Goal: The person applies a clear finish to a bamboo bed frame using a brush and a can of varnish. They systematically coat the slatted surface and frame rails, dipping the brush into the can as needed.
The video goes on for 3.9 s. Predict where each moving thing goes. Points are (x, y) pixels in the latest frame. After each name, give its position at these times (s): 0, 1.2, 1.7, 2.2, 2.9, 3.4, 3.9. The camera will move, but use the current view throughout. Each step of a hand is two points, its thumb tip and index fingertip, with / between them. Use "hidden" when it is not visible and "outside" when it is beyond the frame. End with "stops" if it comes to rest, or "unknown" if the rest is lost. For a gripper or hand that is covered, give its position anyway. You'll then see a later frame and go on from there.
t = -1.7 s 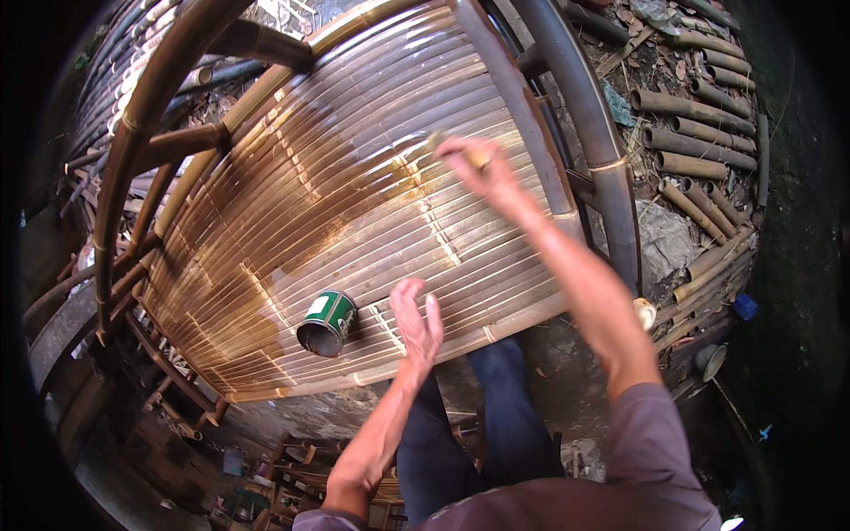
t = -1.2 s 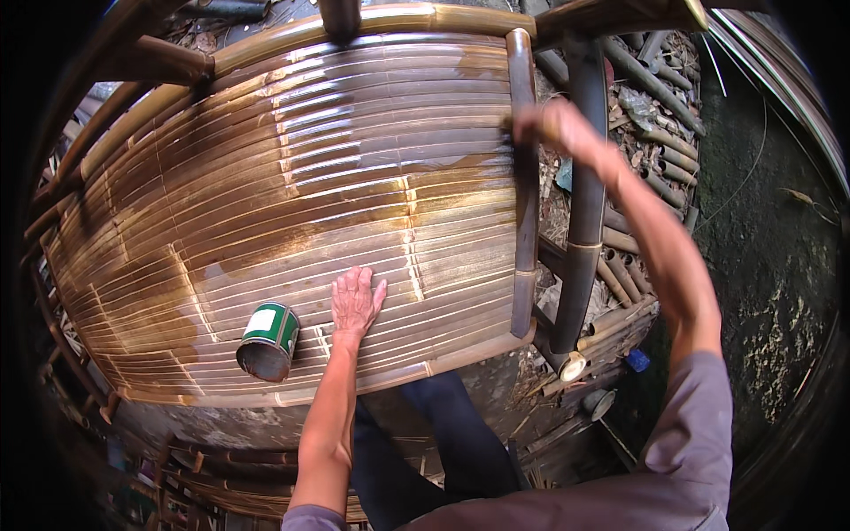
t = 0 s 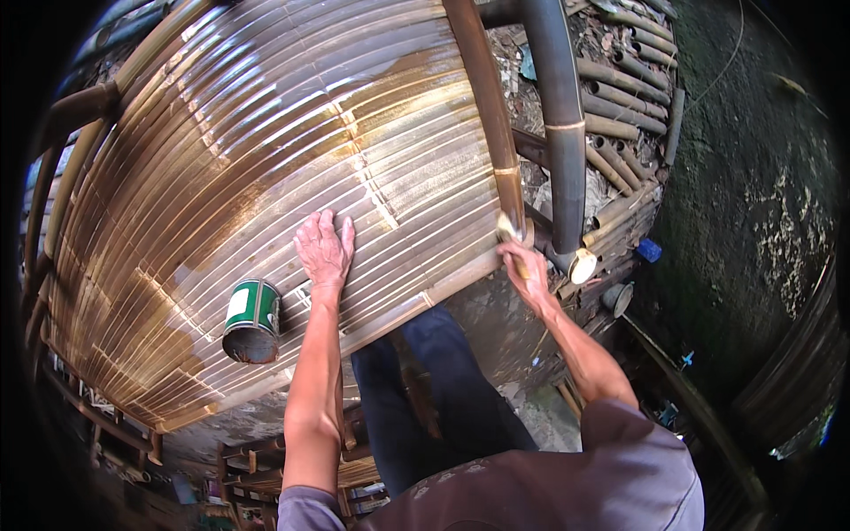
wooden-handled paintbrush: (514, 247) (533, 189) (520, 164) (478, 12) (484, 31) outside outside
left hand: (349, 221)/(329, 210) (348, 225)/(329, 212) (353, 224)/(334, 212) (356, 221)/(338, 209) (360, 224)/(343, 214) stops
right hand: (509, 254)/(498, 247) (526, 180)/(525, 170) (509, 163)/(505, 155) (481, 14)/outside (461, 24)/(457, 21) outside outside

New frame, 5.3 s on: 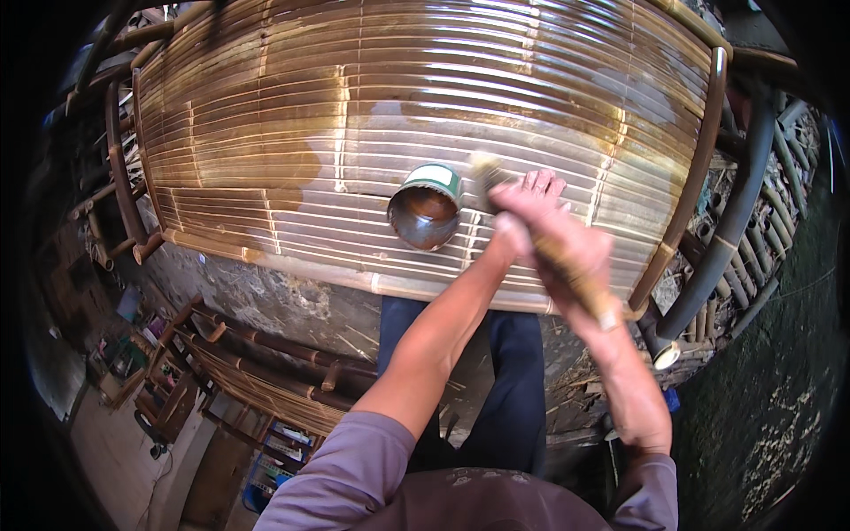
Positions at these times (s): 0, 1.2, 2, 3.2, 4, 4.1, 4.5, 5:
wooden-handled paintbrush: (538, 236) (429, 235) (717, 151) (709, 121) (630, 52) (471, 28) (678, 118) (667, 166)
left hand: (563, 215)/(558, 191) (402, 366)/(398, 352) (414, 354)/(409, 344) (428, 353)/(423, 346) (439, 351)/(430, 341) (436, 350)/(427, 340) (415, 344)/(407, 334) (411, 343)/(404, 334)
right hand: (509, 219)/(508, 187) (419, 246)/(414, 226) (697, 119)/(690, 112) (705, 117)/(702, 111) (617, 33)/(610, 25) (472, 23)/(460, 22) (659, 101)/(650, 97) (656, 159)/(649, 153)

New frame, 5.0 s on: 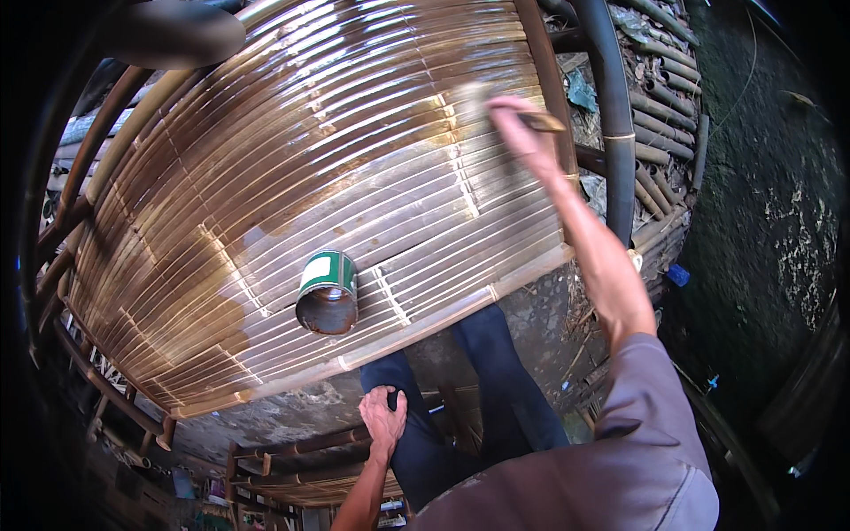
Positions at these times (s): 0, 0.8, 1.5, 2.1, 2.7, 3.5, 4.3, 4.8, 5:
green varnish can: (327, 293) (327, 293) (324, 282) (321, 384) (276, 392) (266, 394) (275, 397) (312, 405) (292, 415)
wooden-handled paintbrush: (510, 112) (566, 164) (501, 182) (297, 276) (300, 302) (283, 422) (562, 212) (422, 220) (522, 209)
left hand: (402, 395)/(392, 391) (362, 332)/(303, 331) (350, 290)/(305, 286) (358, 382)/(304, 377) (330, 377)/(271, 376) (293, 392)/(257, 371) (294, 393)/(247, 392) (341, 402)/(285, 399) (323, 411)/(281, 405)
right hand: (496, 112)/(485, 112) (536, 178)/(526, 173) (495, 187)/(487, 178) (305, 270)/(295, 272) (290, 307)/(278, 290) (278, 424)/(267, 412) (534, 201)/(525, 194) (411, 229)/(402, 218) (500, 203)/(492, 196)

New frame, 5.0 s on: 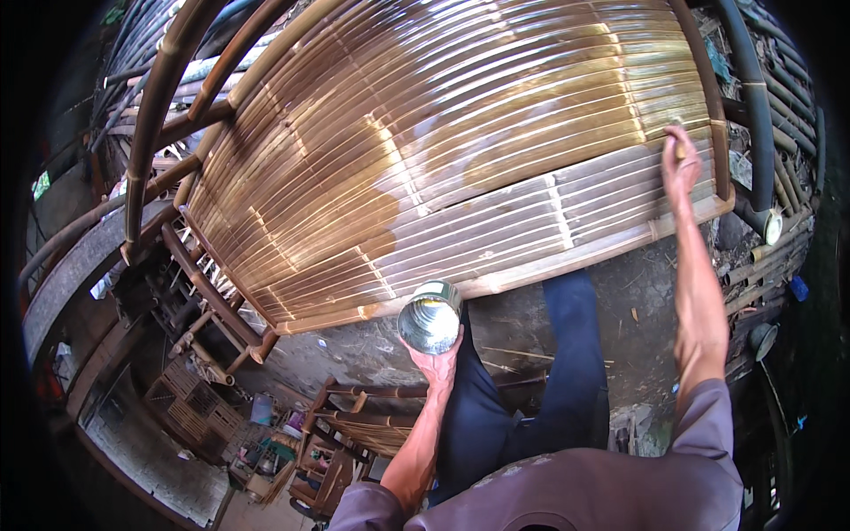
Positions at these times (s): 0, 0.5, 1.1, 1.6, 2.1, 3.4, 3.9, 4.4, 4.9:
green varnish can: (430, 319) (348, 354) (353, 334) (365, 314) (397, 284) (487, 233) (489, 239) (454, 259) (378, 289)
wooden-handled paintbrush: (679, 141) (419, 193) (439, 127) (485, 168) (543, 126) (692, 169) (663, 175) (471, 309) (372, 326)
left hand: (459, 330)/(413, 319) (371, 359)/(332, 358) (375, 341)/(337, 335) (388, 326)/(345, 314) (421, 295)/(380, 281) (510, 259)/(464, 225) (511, 264)/(464, 220) (462, 279)/(423, 243) (383, 308)/(351, 277)
right hand: (659, 133)/(651, 126) (410, 202)/(400, 200) (420, 145)/(418, 146) (481, 164)/(471, 167) (541, 120)/(529, 118) (688, 169)/(677, 168) (651, 173)/(647, 164) (467, 311)/(457, 297) (373, 325)/(364, 312)

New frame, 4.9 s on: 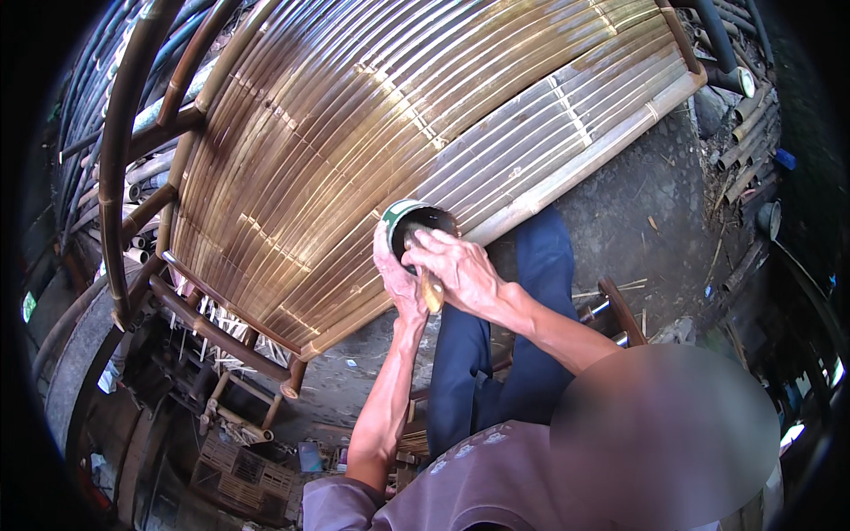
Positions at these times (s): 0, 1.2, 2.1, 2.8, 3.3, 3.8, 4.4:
green varnish can: (417, 232) (400, 248) (353, 299) (322, 335) (327, 337) (331, 332) (416, 234)
wooden-handled paintbrush: (425, 272) (548, 100) (415, 224) (400, 255) (374, 291) (357, 288) (643, 74)
left hand: (429, 252)/(383, 229) (431, 258)/(373, 248) (390, 300)/(338, 301) (350, 338)/(306, 338) (358, 336)/(310, 335) (359, 337)/(312, 338) (449, 242)/(392, 240)
right hand: (425, 271)/(412, 257) (548, 91)/(540, 92) (415, 227)/(405, 221) (406, 253)/(397, 253) (382, 287)/(377, 279) (362, 287)/(356, 280) (634, 74)/(626, 69)

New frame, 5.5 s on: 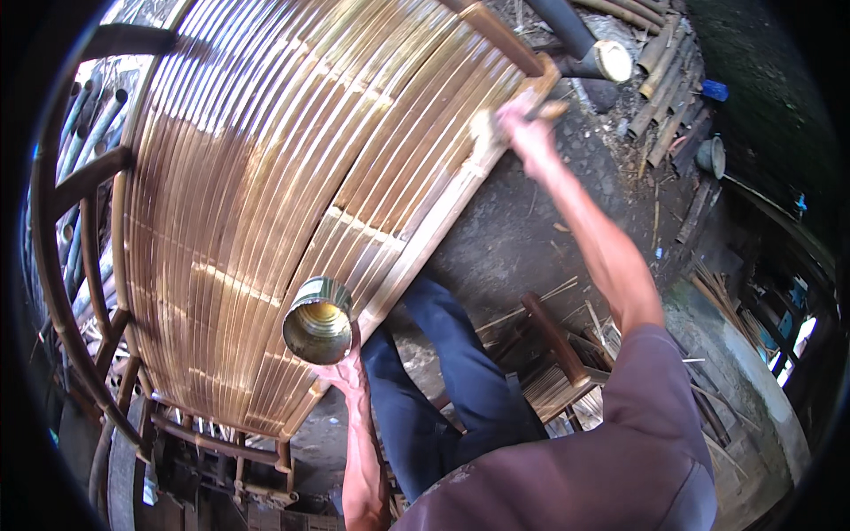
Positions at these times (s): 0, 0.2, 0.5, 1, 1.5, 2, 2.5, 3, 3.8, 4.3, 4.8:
green varnish can: (319, 323) (315, 323) (314, 325) (326, 301) (326, 304) (329, 305) (329, 343) (306, 379) (303, 401) (324, 408) (320, 441)
wooden-handled paintbrush: (518, 119) (449, 194) (517, 117) (529, 31) (432, 209) (432, 276) (327, 372) (330, 421) (475, 176) (435, 231) (316, 393)
left hand: (349, 325)/(303, 324) (352, 324)/(300, 328) (353, 325)/(299, 325) (356, 309)/(299, 310) (360, 303)/(296, 308) (352, 308)/(293, 302) (348, 353)/(297, 345) (321, 389)/(282, 378) (327, 399)/(288, 409) (349, 406)/(312, 417) (339, 436)/(310, 448)
right hand: (507, 117)/(501, 118) (446, 196)/(438, 195) (499, 129)/(488, 127) (504, 33)/(499, 40) (435, 201)/(428, 205) (411, 273)/(404, 269) (332, 370)/(321, 362) (319, 428)/(313, 423) (441, 188)/(433, 184) (414, 243)/(407, 237) (323, 395)/(313, 397)

